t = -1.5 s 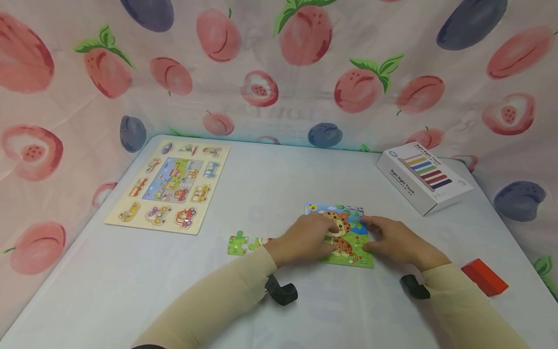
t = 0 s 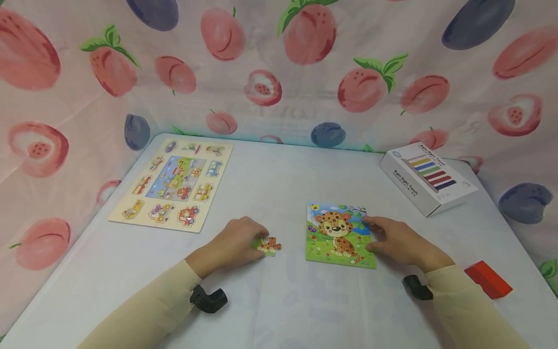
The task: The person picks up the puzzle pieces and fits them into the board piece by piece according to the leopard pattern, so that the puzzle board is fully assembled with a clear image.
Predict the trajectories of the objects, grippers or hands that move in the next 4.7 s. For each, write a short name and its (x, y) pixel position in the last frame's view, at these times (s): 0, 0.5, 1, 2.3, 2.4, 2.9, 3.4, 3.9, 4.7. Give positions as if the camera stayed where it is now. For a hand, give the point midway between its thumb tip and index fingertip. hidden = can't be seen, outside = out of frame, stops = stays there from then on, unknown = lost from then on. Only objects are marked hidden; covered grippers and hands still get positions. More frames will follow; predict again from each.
jigsaw piece with leopard paws: (268, 246) (267, 246) (267, 245) (307, 243) (312, 243) (326, 246) (336, 248) (340, 250) (341, 252)
left hand: (268, 245) (262, 246) (261, 245) (300, 240) (304, 241) (319, 244) (330, 246) (334, 247) (335, 246)

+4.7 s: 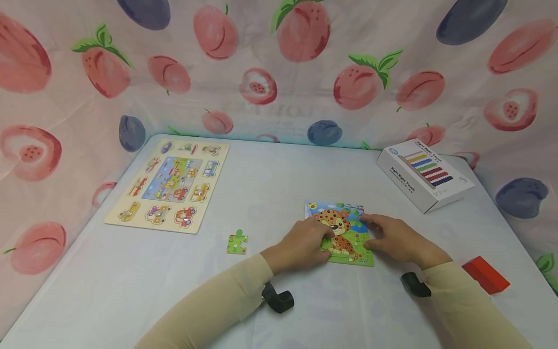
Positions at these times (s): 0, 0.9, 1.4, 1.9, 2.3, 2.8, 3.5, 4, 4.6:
left hand: (333, 245) (337, 246) (337, 246) (316, 238) (290, 239) (264, 237) (243, 240) (242, 240) (238, 242)

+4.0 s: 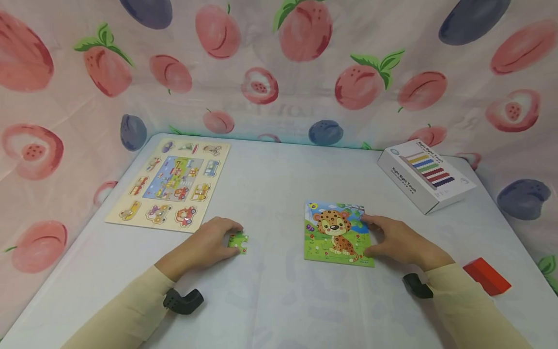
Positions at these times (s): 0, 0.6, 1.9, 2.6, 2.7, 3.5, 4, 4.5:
green grass corner jigsaw piece: (237, 242) (237, 243) (259, 243) (297, 242) (300, 242) (312, 243) (315, 244) hidden
left hand: (242, 240) (239, 242) (258, 242) (295, 241) (298, 241) (311, 240) (315, 239) unknown

